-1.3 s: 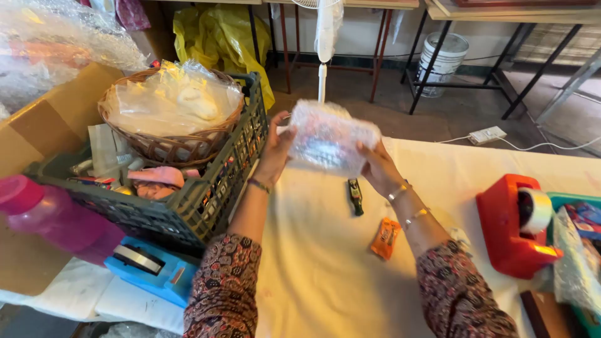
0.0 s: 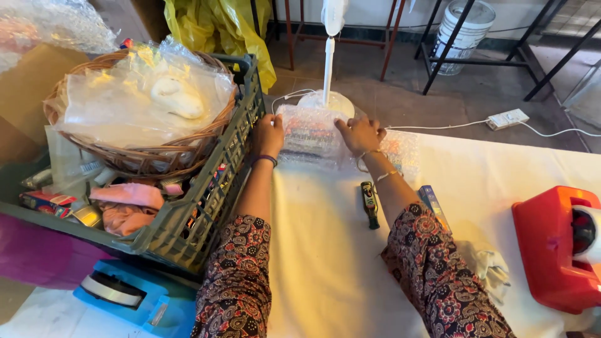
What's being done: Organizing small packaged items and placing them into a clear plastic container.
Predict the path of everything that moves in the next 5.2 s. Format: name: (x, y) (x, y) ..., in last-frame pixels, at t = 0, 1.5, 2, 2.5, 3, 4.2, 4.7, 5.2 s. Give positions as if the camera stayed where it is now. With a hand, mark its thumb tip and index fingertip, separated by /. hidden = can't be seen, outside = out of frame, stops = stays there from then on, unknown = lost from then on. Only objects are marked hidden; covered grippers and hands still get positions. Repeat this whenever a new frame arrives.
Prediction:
bubble-wrapped clear plastic container: (312, 131) (364, 203) (421, 259) stops
small dark green bottle: (370, 204) (370, 204) (370, 204) (370, 204) (370, 204) (426, 211) (434, 211) (406, 224)
white wiping cloth: (484, 268) (484, 268) (484, 268) (457, 249) (464, 228) (447, 199) (453, 205) (436, 221)
left hand: (280, 115)/(277, 120) (317, 182)/(307, 136) (354, 179)/(335, 157) (424, 335)/(420, 285) (281, 317)/(245, 304) (419, 196)/(424, 188) (427, 206)/(427, 202) (390, 215)/(402, 212)
right hand: (336, 123)/(346, 132) (402, 257)/(396, 211) (405, 264)/(404, 241) (445, 264)/(458, 213) (447, 240)/(455, 219) (440, 198)/(448, 186) (454, 210)/(455, 188) (426, 220)/(429, 200)

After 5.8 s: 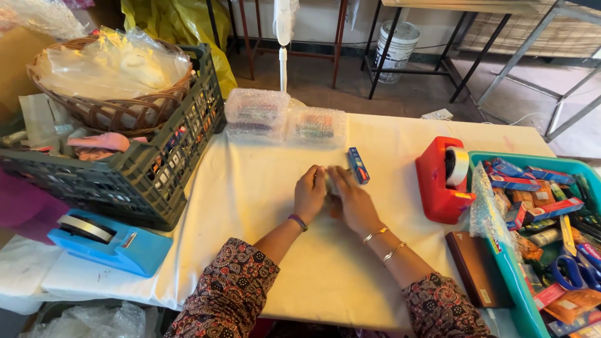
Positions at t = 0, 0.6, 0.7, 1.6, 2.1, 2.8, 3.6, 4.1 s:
small dark green bottle: hidden hidden hidden hidden hidden (340, 165) (342, 179) (343, 186)
white wiping cloth: (329, 180) (337, 186) (339, 187) hidden hidden (347, 182) (340, 177) (354, 177)
left hand: (323, 168)/(326, 174) (328, 176)/(327, 159) (329, 176)/(327, 158) (334, 178)/(335, 161) (333, 175)/(334, 157) (343, 181)/(337, 168) (336, 182)/(334, 162) (333, 176)/(337, 194)
right hand: (337, 200)/(331, 167) (333, 196)/(333, 179) (339, 194)/(339, 178) (338, 196)/(338, 183) (338, 197)/(338, 178) (342, 187)/(342, 177) (340, 178)/(344, 177) (350, 173)/(353, 176)

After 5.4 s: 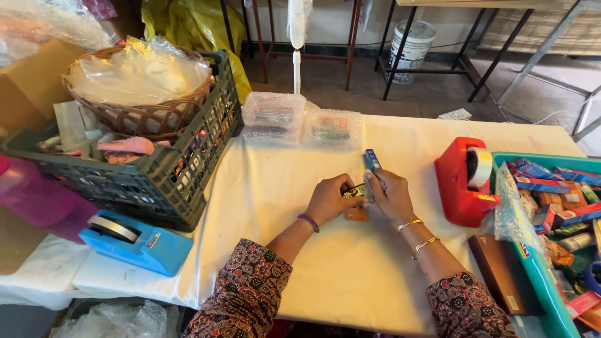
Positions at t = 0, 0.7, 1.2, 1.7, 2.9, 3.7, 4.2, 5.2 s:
small dark green bottle: (354, 192) (353, 193) (356, 188) (363, 188) (372, 205) (345, 178) (345, 179) (299, 150)
white wiping cloth: (370, 186) (370, 189) (376, 187) (379, 193) (382, 182) (381, 202) (417, 162) (453, 161)
left hand: (368, 198)/(351, 191) (360, 188)/(358, 201) (367, 191)/(361, 191) (372, 192)/(368, 171) (376, 209)/(379, 190) (351, 186)/(346, 173) (345, 185)/(351, 178) (303, 155)/(302, 148)
right hand: (370, 175)/(371, 179) (370, 173)/(372, 174) (374, 171)/(375, 177) (378, 169)/(378, 176) (385, 175)/(385, 166) (381, 180)/(400, 163) (433, 158)/(436, 146) (466, 158)/(474, 150)

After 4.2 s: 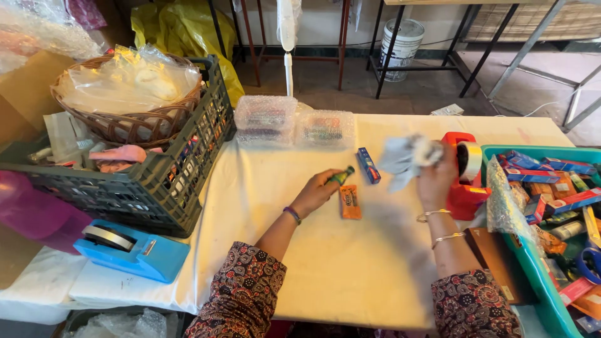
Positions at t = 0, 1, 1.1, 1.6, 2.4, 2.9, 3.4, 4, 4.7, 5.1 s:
small dark green bottle: (339, 177) (292, 150) (299, 152) (358, 171) (329, 170) (340, 173) (346, 178) (401, 143) (342, 173) (337, 174)
white wiping cloth: (409, 158) (445, 156) (434, 162) (360, 186) (345, 189) (353, 190) (360, 195) (407, 171) (356, 185) (341, 186)
left hand: (340, 183)/(346, 176) (297, 155)/(296, 148) (299, 153)/(300, 145) (352, 189)/(351, 174) (316, 161)/(320, 164) (319, 158)/(314, 147) (311, 158)/(315, 168) (327, 179)/(336, 178) (327, 167)/(328, 169) (342, 180)/(336, 171)
right hand: (425, 153)/(428, 142) (458, 152)/(465, 144) (443, 154)/(443, 144) (355, 178)/(351, 175) (349, 194)/(346, 165) (359, 192)/(352, 167) (360, 185)/(351, 170) (410, 157)/(410, 143) (372, 186)/(356, 165) (345, 187)/(342, 175)

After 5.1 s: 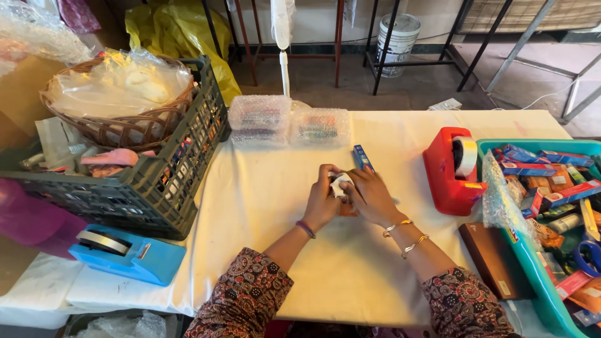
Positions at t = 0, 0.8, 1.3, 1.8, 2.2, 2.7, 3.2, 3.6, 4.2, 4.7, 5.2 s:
small dark green bottle: (336, 172) (327, 173) (334, 177) (336, 180) (338, 183) (337, 178) (336, 174) (339, 186) (314, 165) (339, 194) (352, 198)
white wiping cloth: (341, 184) (343, 188) (338, 185) (345, 189) (344, 187) (349, 195) (360, 187) (358, 200) (354, 204) (351, 182) (364, 174)
left hand: (341, 177)/(335, 169) (316, 163)/(314, 165) (327, 167)/(324, 168) (335, 174)/(333, 175) (331, 174)/(329, 175) (339, 175)/(336, 177) (330, 170)/(332, 169) (352, 190)/(348, 170) (306, 164)/(321, 157) (339, 181)/(346, 188) (345, 188)/(349, 203)
right hand: (344, 185)/(342, 173) (352, 195)/(344, 170) (348, 199)/(344, 175) (349, 200)/(343, 180) (350, 202)/(345, 180) (349, 204)/(343, 183) (360, 181)/(354, 165) (359, 170)/(347, 176) (353, 220)/(344, 191) (352, 196)/(354, 179) (367, 171)/(368, 177)

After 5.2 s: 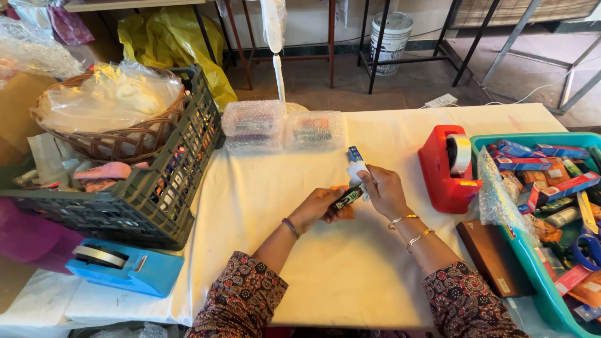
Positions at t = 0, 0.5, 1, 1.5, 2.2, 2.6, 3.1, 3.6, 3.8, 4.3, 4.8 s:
small dark green bottle: (347, 198) (342, 187) (345, 185) (344, 191) (340, 187) (338, 188) (319, 174) (343, 197) (353, 207) (336, 177) (337, 173)
white wiping cloth: (358, 174) (361, 171) (364, 170) (361, 173) (358, 174) (356, 175) (341, 205) (358, 207) (366, 208) (366, 177) (375, 191)
small blue toothpaste box: (355, 156) (355, 156) (355, 156) (355, 156) (355, 156) (355, 156) (355, 156) (355, 156) (355, 156) (355, 156) (348, 184)
left hand: (340, 188)/(345, 203) (342, 190)/(346, 193) (341, 190)/(344, 180) (334, 186)/(342, 191) (340, 188)/(345, 186) (343, 190)/(342, 181) (321, 175)/(326, 173) (347, 201)/(351, 201) (358, 210)/(355, 202) (338, 203)/(332, 182) (338, 193)/(337, 174)
right hand: (361, 171)/(362, 177) (363, 168)/(366, 175) (365, 168)/(367, 174) (363, 169)/(369, 179) (358, 173)/(362, 178) (358, 171)/(355, 179) (343, 182)/(339, 190) (350, 186)/(350, 185) (359, 175)/(357, 184) (368, 187)/(374, 171) (372, 181)/(368, 180)

